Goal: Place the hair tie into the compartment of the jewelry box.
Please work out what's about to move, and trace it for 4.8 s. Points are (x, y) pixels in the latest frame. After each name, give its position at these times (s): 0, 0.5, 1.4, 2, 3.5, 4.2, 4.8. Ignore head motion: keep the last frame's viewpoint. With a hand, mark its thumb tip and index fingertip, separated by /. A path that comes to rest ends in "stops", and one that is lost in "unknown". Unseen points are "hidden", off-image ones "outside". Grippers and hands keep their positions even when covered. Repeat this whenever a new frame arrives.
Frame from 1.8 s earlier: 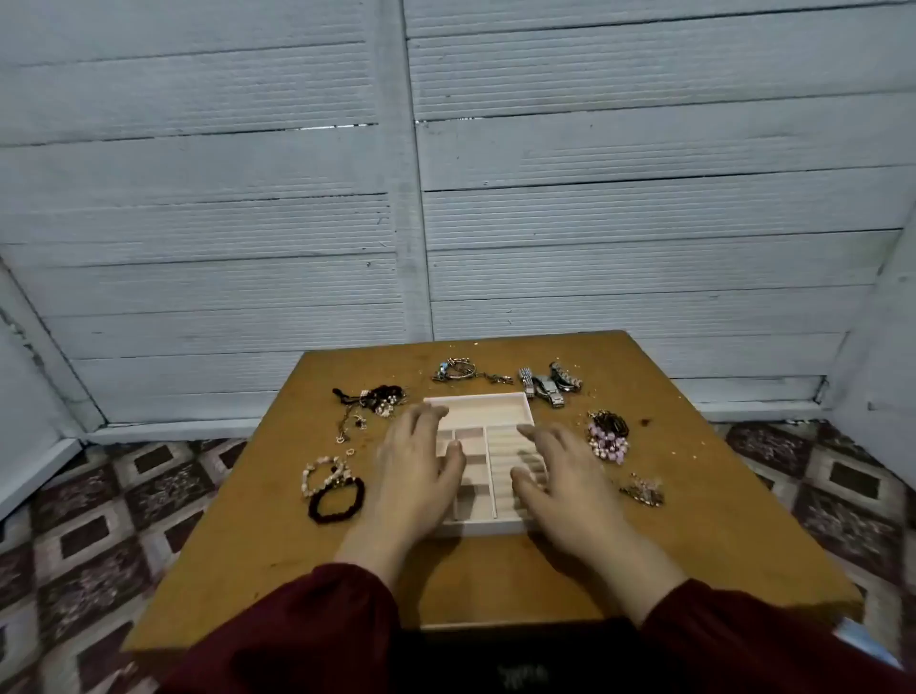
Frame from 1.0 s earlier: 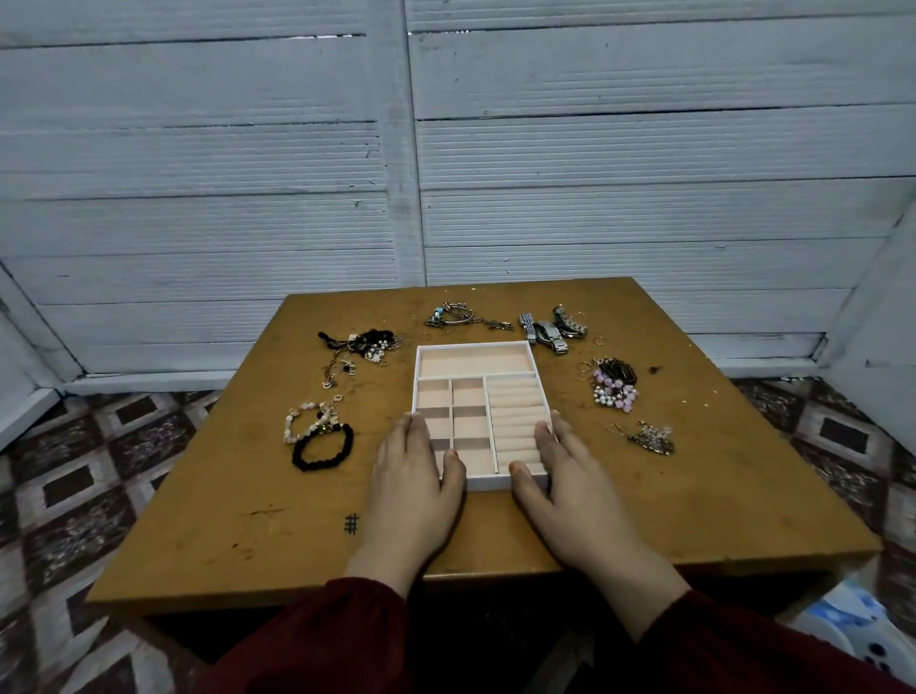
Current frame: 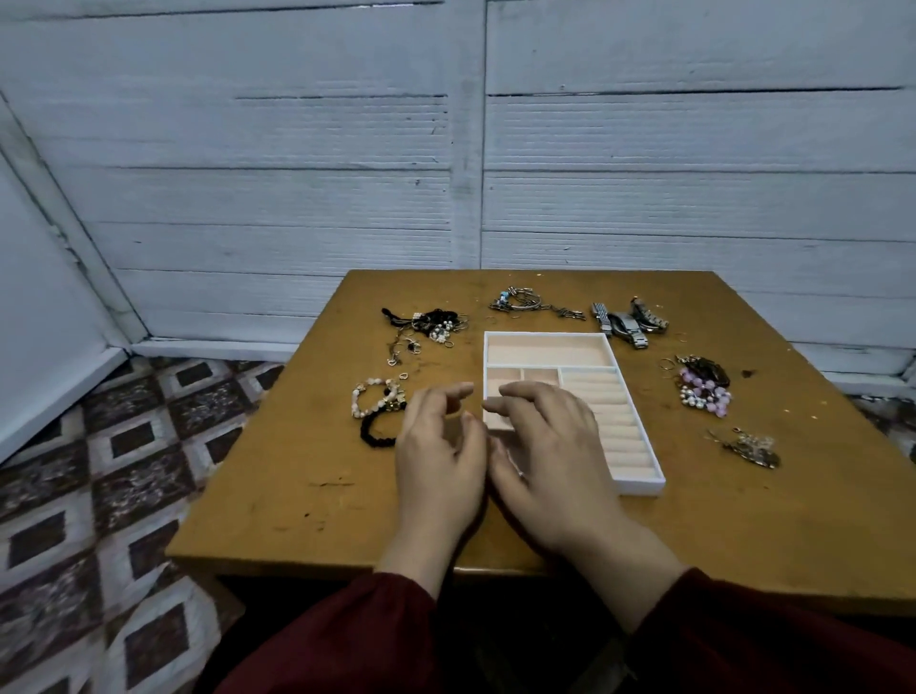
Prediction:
pale beaded bracelet: (375, 396) (375, 396) (376, 385) (376, 363) (505, 359) (513, 368) (518, 364)
black hair tie: (381, 425) (381, 425) (415, 408) (452, 389) (562, 344) stops
left hand: (468, 412)/(477, 386) (367, 385)/(371, 371) (365, 378)/(364, 374) (350, 345)/(358, 339) (488, 336)/(494, 333) (500, 358)/(503, 348) (509, 361)/(510, 361)
right hand: (489, 435)/(481, 407) (402, 412)/(384, 400) (433, 382)/(431, 387) (460, 365)/(453, 361) (582, 329)/(574, 317) stops

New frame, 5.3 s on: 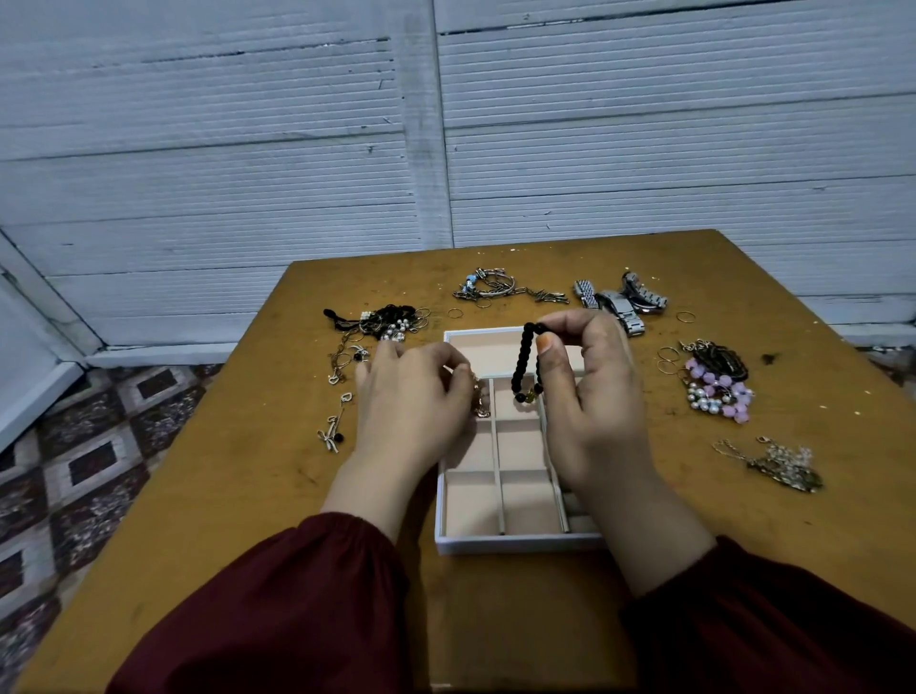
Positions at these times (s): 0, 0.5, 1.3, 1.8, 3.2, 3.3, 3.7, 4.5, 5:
black hair tie: (530, 362) (530, 363) (528, 364) (521, 369) (504, 391) (502, 392) (495, 393) (509, 400) (510, 399)
left hand: (461, 353)/(468, 355) (470, 381)/(468, 371) (410, 396)/(403, 353) (427, 424)/(419, 373) stops
right hand: (555, 335)/(542, 321) (553, 335)/(542, 322) (552, 337)/(543, 325) (544, 339)/(534, 329) (521, 374)/(508, 368) (515, 376)/(505, 366) (500, 386)/(510, 387) (529, 370)/(507, 374) (541, 367)/(533, 339)

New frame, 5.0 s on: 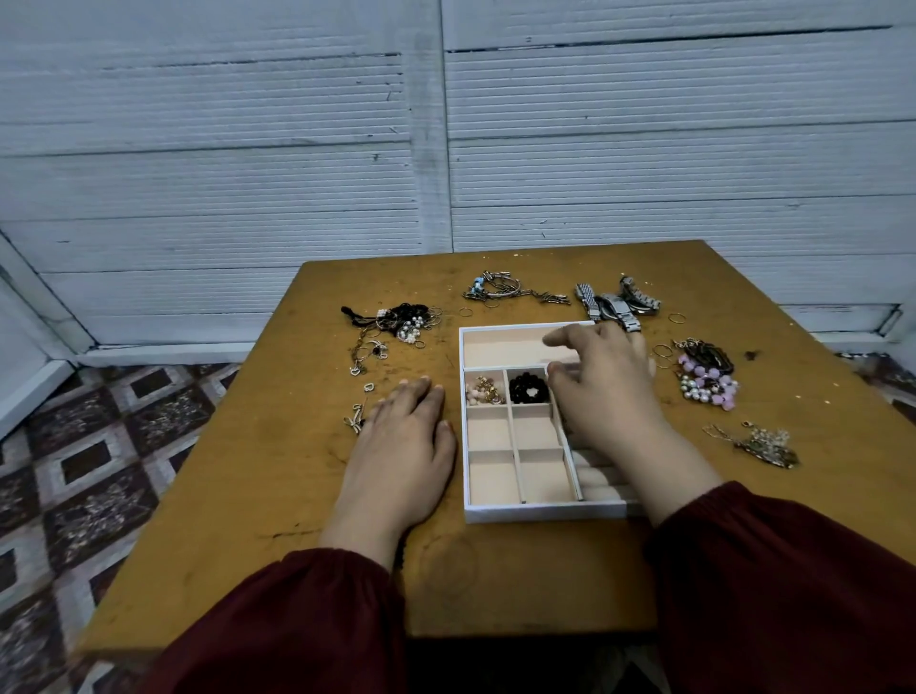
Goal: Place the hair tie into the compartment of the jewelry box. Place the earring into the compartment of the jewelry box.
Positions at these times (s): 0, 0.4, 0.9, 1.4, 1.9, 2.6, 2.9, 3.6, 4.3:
silver dangling earring with black stone: (355, 416) (355, 416) (355, 416) (355, 416) (360, 411) (368, 403) (393, 395) (412, 358) (426, 367)
left hand: (446, 411)/(439, 369) (446, 410)/(439, 368) (419, 400)/(427, 382) (307, 387)/(327, 366) (313, 396)/(332, 377) (327, 395)/(341, 373) (338, 365)/(347, 348) (375, 334)/(383, 329) (375, 324)/(381, 329)
right hand: (553, 358)/(544, 334) (529, 366)/(529, 319) (439, 376)/(430, 330) (367, 399)/(362, 394) (343, 406)/(323, 399) (366, 388)/(365, 394) (389, 361)/(391, 366) (416, 341)/(418, 341) (424, 337)/(422, 338)

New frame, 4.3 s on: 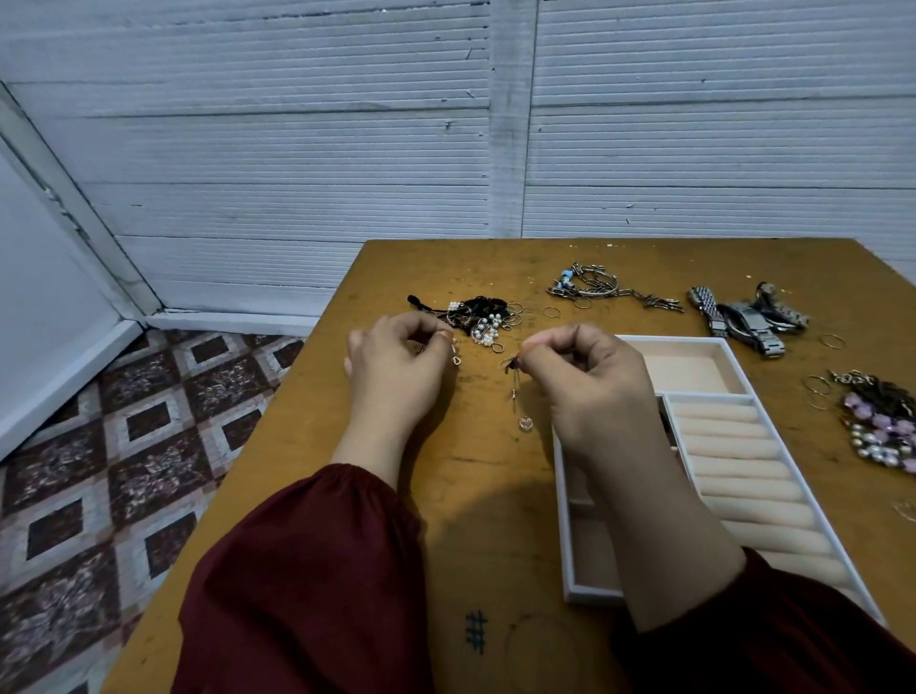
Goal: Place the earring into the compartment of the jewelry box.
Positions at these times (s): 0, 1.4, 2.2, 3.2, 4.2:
silver dangling earring with black stone: (517, 386) (703, 413) (727, 445) (723, 454) (712, 453)
silver dangling earring with black stone: (454, 349) (598, 394) (610, 444) (595, 470) (580, 475)
left hand: (451, 324)/(458, 330) (602, 362)/(600, 355) (625, 406)/(612, 401) (599, 431)/(598, 436) (515, 425)/(506, 397)
right hand: (519, 349)/(518, 352) (730, 360)/(733, 365) (748, 411)/(752, 409) (739, 416)/(755, 416) (722, 418)/(736, 417)

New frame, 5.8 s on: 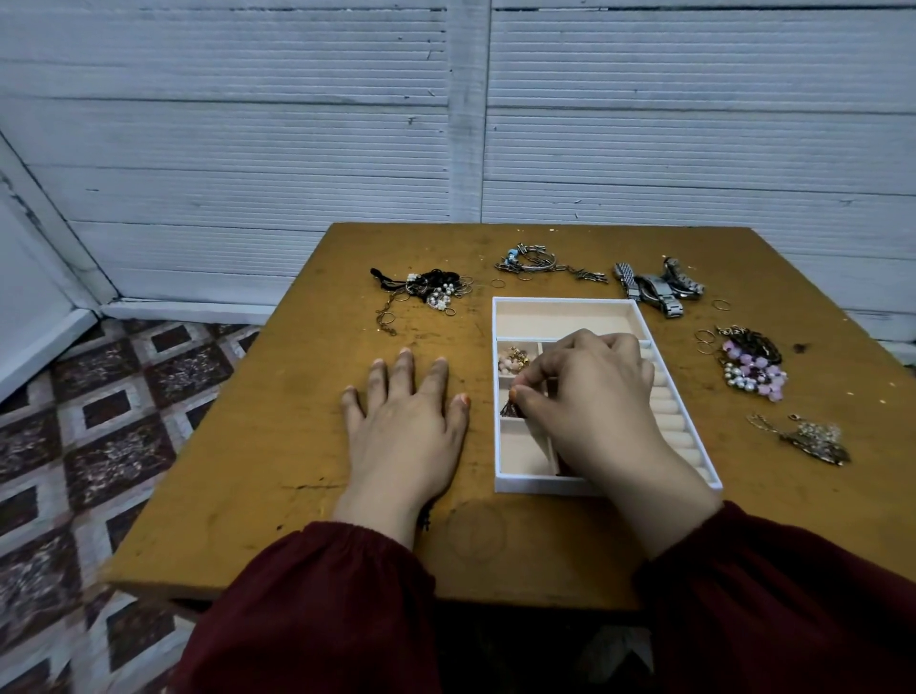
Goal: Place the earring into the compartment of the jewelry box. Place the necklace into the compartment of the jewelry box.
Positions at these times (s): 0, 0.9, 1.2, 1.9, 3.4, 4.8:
gold chain necklace: (384, 316) (384, 316) (384, 316) (384, 316) (368, 293) (406, 330)
thin metal ring: (448, 312) (448, 312) (448, 312) hidden (386, 317) (462, 304)
left hand: (461, 385)/(439, 344) (459, 384)/(438, 347) (451, 375)/(433, 355) (353, 301)/(358, 293) (344, 286)/(351, 281) (396, 269)/(388, 259)
right hand: (514, 377)/(513, 380) (514, 356)/(509, 354) (465, 345)/(458, 338) (430, 290)/(428, 282) (378, 309)/(384, 301) (462, 296)/(464, 296)

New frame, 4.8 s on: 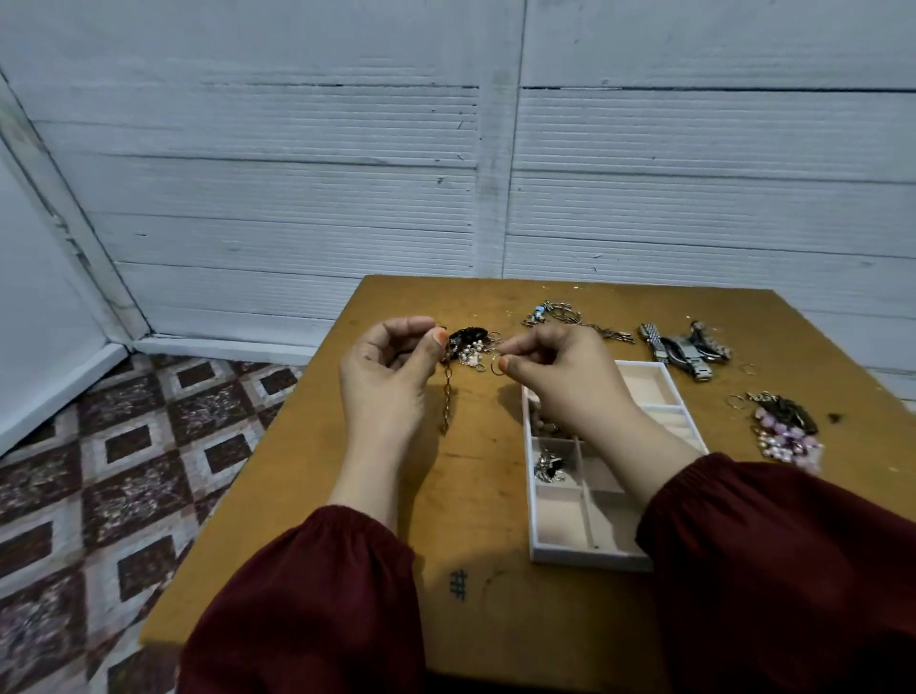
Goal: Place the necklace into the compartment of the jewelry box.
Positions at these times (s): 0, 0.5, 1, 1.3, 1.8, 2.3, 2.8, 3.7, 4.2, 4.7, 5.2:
gold chain necklace: (447, 392) (490, 401) (604, 401) (650, 439) (639, 443) (606, 464) (610, 474) (601, 472) stops
thin metal ring: (498, 365) (551, 386) (687, 422) (707, 441) (720, 463) (719, 472) (710, 472) (665, 423) (633, 412) stops
left hand: (440, 333)/(432, 323) (484, 349)/(477, 338) (601, 334)/(597, 320) (643, 344)/(644, 332) (636, 382)/(634, 372) (608, 433)/(617, 428) (622, 451)/(622, 456) (509, 428)/(478, 392) stops
right hand: (499, 358)/(502, 360) (555, 384)/(564, 381) (696, 419)/(707, 414) (726, 443)/(730, 434) (735, 464)/(748, 458) (734, 471)/(746, 468) (720, 471)/(737, 467) (676, 417)/(683, 417) (642, 396)/(647, 398) (647, 398)/(641, 399) (664, 406)/(641, 407)

